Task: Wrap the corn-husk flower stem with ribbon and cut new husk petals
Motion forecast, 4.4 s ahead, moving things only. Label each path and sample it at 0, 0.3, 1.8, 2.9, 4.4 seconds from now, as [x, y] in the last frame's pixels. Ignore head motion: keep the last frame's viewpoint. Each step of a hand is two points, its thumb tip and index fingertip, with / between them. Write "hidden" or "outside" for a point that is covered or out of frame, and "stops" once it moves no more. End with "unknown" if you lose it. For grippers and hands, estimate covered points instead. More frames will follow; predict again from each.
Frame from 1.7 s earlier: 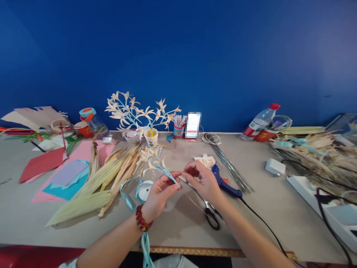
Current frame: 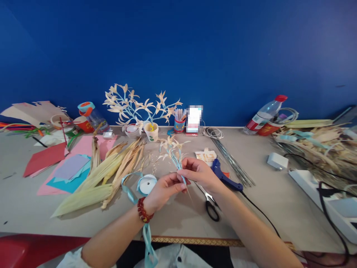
corn-husk flower sprig with blue-wrapped wire stem: [175, 158] [174, 160] [189, 154] [198, 156] [189, 154]
left hand: [186, 185]/[186, 184] [187, 184]/[186, 185] [176, 180]/[174, 161] [180, 175]/[181, 181] [178, 177]/[182, 182]

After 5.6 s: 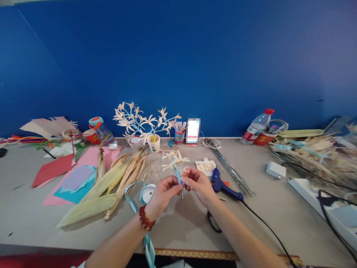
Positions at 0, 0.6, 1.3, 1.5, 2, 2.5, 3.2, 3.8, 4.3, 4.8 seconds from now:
left hand: [184, 185]/[182, 187] [180, 182]/[177, 185] [182, 185]/[180, 187] [175, 179]/[174, 178] [173, 178]/[172, 180] [173, 184]/[173, 183] [180, 179]/[180, 174] [178, 171]/[177, 176] [178, 172]/[179, 175] [179, 178]/[183, 173]
right hand: [181, 178]/[185, 178] [182, 183]/[186, 183] [179, 181]/[183, 180] [178, 179]/[182, 182] [178, 179]/[180, 183] [179, 178]/[181, 183] [180, 179]/[181, 181] [206, 172]/[196, 166] [204, 174]/[201, 175] [184, 168]/[184, 164]

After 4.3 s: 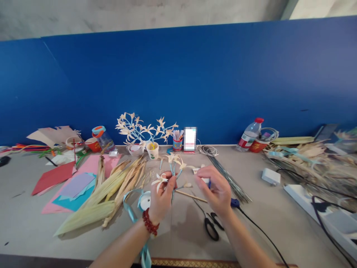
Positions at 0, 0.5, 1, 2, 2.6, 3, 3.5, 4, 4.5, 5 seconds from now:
corn-husk flower sprig with blue-wrapped wire stem: [174, 171] [173, 173] [171, 175] [173, 175] [179, 186] [186, 187] [185, 189] [179, 182] stops
left hand: [174, 176]/[176, 180] [175, 182]/[179, 178] [174, 179]/[178, 187] [176, 182]/[177, 184] [179, 183]/[180, 185] [188, 189]/[189, 193] [186, 190]/[188, 191] [182, 183]/[181, 181] stops
right hand: [197, 177]/[195, 178] [179, 172]/[179, 169] [179, 177]/[181, 182] [180, 180]/[177, 185] [190, 176]/[189, 176] [189, 183]/[189, 180] [188, 179]/[186, 181] [188, 182]/[188, 178] [186, 182]/[187, 179] [187, 179]/[186, 176]

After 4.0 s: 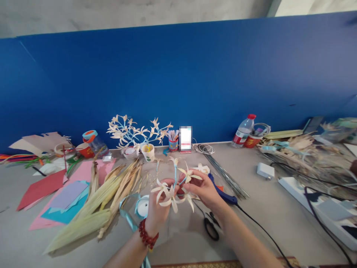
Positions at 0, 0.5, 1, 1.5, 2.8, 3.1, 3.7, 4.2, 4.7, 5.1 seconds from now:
corn-husk flower sprig with blue-wrapped wire stem: [176, 186] [178, 187] [176, 186] [173, 182] [175, 184] [173, 185] [176, 186] [173, 178] [169, 175] [170, 174]
left hand: [179, 187]/[178, 185] [179, 186]/[180, 188] [179, 186]/[179, 186] [176, 188]/[179, 187] [176, 186]/[180, 186] [174, 187]/[179, 187] [175, 191]/[179, 198] [174, 185]/[175, 183] [168, 181]/[167, 179] [167, 181]/[167, 180]
right hand: [185, 185]/[185, 181] [183, 185]/[184, 182] [184, 183]/[183, 179] [190, 190]/[187, 187] [184, 187]/[177, 188] [182, 190]/[174, 192] [182, 187]/[183, 192] [192, 188]/[189, 177] [170, 194]/[170, 197] [171, 187]/[174, 194]

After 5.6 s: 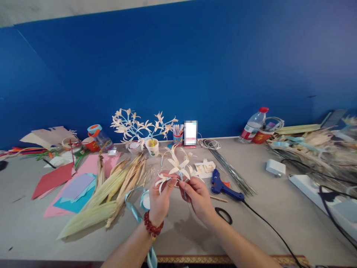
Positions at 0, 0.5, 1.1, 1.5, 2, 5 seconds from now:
corn-husk flower sprig with blue-wrapped wire stem: [176, 170] [178, 170] [172, 165] [171, 161] [173, 160] [216, 153]
right hand: [181, 182]/[185, 192] [180, 184]/[180, 186] [181, 184]/[180, 188] [178, 187]/[178, 191] [179, 183]/[179, 186] [206, 164]/[203, 166]

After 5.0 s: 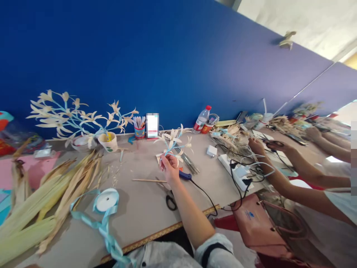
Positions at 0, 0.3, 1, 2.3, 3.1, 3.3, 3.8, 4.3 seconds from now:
corn-husk flower sprig with blue-wrapped wire stem: [172, 145] [175, 144] [167, 147] [161, 156] [157, 154] [153, 152] [149, 151] [162, 154]
right hand: [163, 156]/[161, 158] [164, 156]/[163, 157] [157, 160]/[158, 162] [147, 172]/[146, 174] [148, 168]/[150, 171] [148, 167]/[147, 169] [144, 172]/[144, 172] [145, 172]/[150, 175]

